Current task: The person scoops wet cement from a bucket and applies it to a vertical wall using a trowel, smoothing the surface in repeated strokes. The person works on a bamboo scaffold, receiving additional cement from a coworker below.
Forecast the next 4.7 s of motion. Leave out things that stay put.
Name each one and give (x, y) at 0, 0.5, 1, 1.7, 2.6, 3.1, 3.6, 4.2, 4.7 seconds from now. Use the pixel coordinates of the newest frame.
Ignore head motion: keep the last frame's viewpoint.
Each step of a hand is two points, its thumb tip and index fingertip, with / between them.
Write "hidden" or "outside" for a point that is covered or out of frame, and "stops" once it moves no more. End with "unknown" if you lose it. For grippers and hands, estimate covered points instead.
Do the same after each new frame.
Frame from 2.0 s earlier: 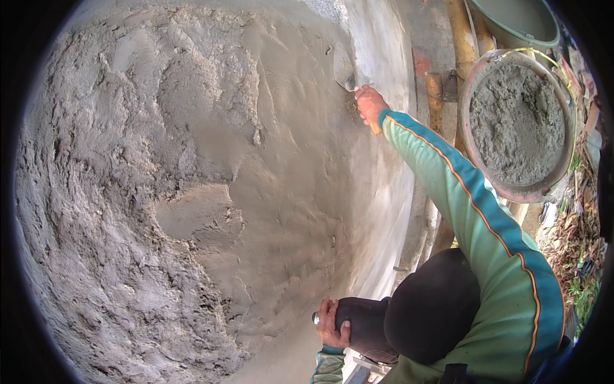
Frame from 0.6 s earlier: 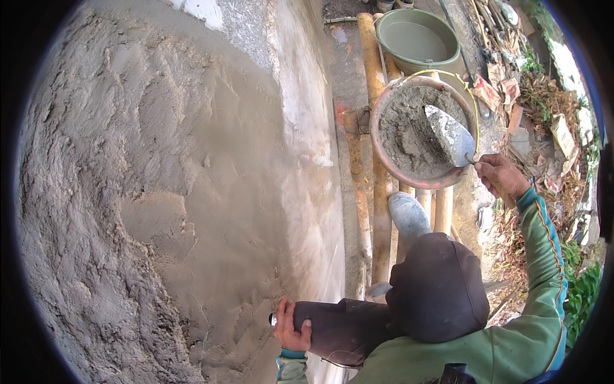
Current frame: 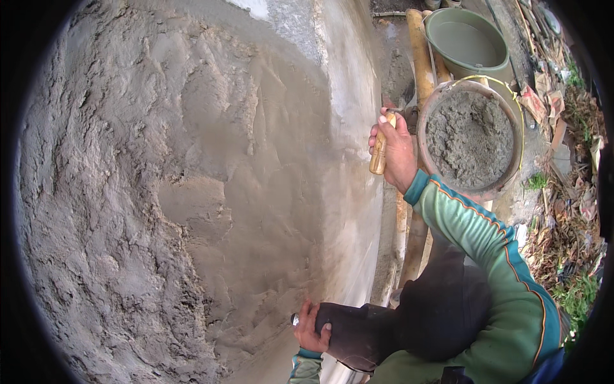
steel trowel with wooden handle: (387, 117) (354, 125) (326, 127) (324, 121) (315, 115) (277, 114) (307, 85) (314, 82) (320, 109)
left hand: (329, 323)/(317, 305) (327, 335)/(313, 319) (327, 338)/(311, 324) (326, 334)/(311, 318) (327, 337)/(311, 321) (324, 329)/(310, 312) (329, 340)/(312, 325) stops
right hand: (378, 120)/(377, 117) (347, 129)/(352, 133) (327, 125)/(324, 132) (325, 119)/(324, 126) (314, 116)/(316, 123) (283, 120)/(287, 128) (305, 90)/(307, 94) (309, 83)/(312, 92) (320, 110)/(321, 118)

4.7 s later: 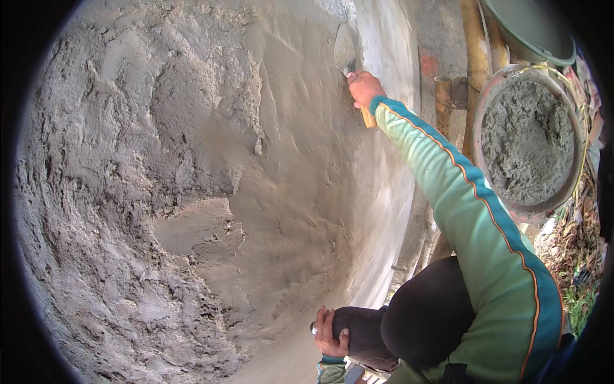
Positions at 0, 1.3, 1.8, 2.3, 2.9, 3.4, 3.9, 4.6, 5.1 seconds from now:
steel trowel with wooden handle: (350, 73) (320, 77) (349, 113) (338, 99) (365, 103) (303, 82) (306, 97) (334, 45) (311, 120)
right hand: (350, 75)/(351, 83) (319, 79)/(328, 92) (347, 113)/(351, 124) (339, 103)/(341, 119) (359, 100)/(360, 106) (308, 87)/(314, 98) (314, 103)/(319, 111) (330, 46)/(333, 56) (312, 129)/(317, 143)

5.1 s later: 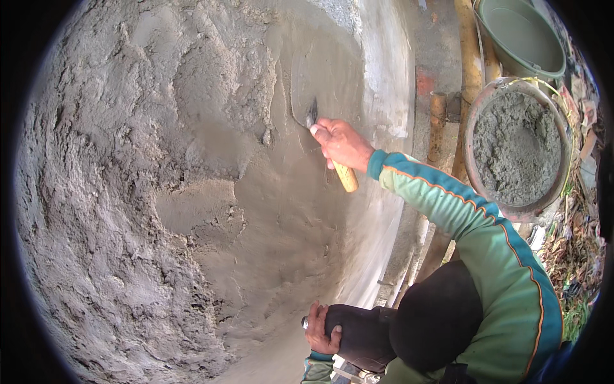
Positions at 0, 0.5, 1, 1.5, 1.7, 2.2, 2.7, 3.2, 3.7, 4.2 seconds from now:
steel trowel with wooden handle: (314, 123) (555, 141) (535, 170) (535, 170) (535, 170) (581, 137) (545, 168) (553, 196) (543, 177) (557, 153)
left hand: (339, 326)/(327, 307) (341, 312)/(328, 291) (345, 307)/(331, 284) (395, 285)/(383, 255) (400, 274)/(388, 246) (399, 271)/(389, 245) (408, 262)/(399, 238) (399, 260)/(390, 237) (296, 340)/(269, 340) (166, 372)/outside
right hand: (315, 130)/(318, 143) (556, 181)/(562, 176) (526, 75)/(532, 73) (522, 51)/(527, 61) (540, 145)/(549, 137) (581, 145)/(585, 143) (557, 168)/(560, 167) (556, 186)/(560, 195) (549, 190)/(549, 184) (568, 148)/(571, 146)

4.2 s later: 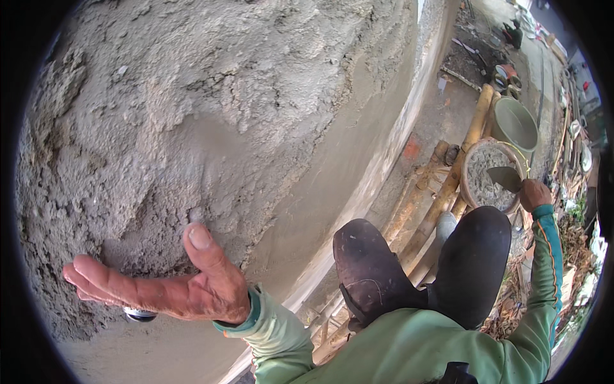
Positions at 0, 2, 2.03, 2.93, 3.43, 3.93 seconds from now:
steel trowel with wooden handle: (516, 185) (409, 88) (418, 94) (429, 165) (490, 201) (510, 204)
left hand: (185, 224)/(85, 254) (181, 173)/(84, 210) (180, 173)/(84, 211) (178, 175)/(80, 207) (187, 173)/(80, 206) (189, 172)/(84, 203)
right hand: (523, 190)/(526, 191) (395, 100)/(392, 99) (405, 108)/(399, 108) (430, 174)/(421, 184) (487, 194)/(486, 205) (505, 201)/(500, 204)

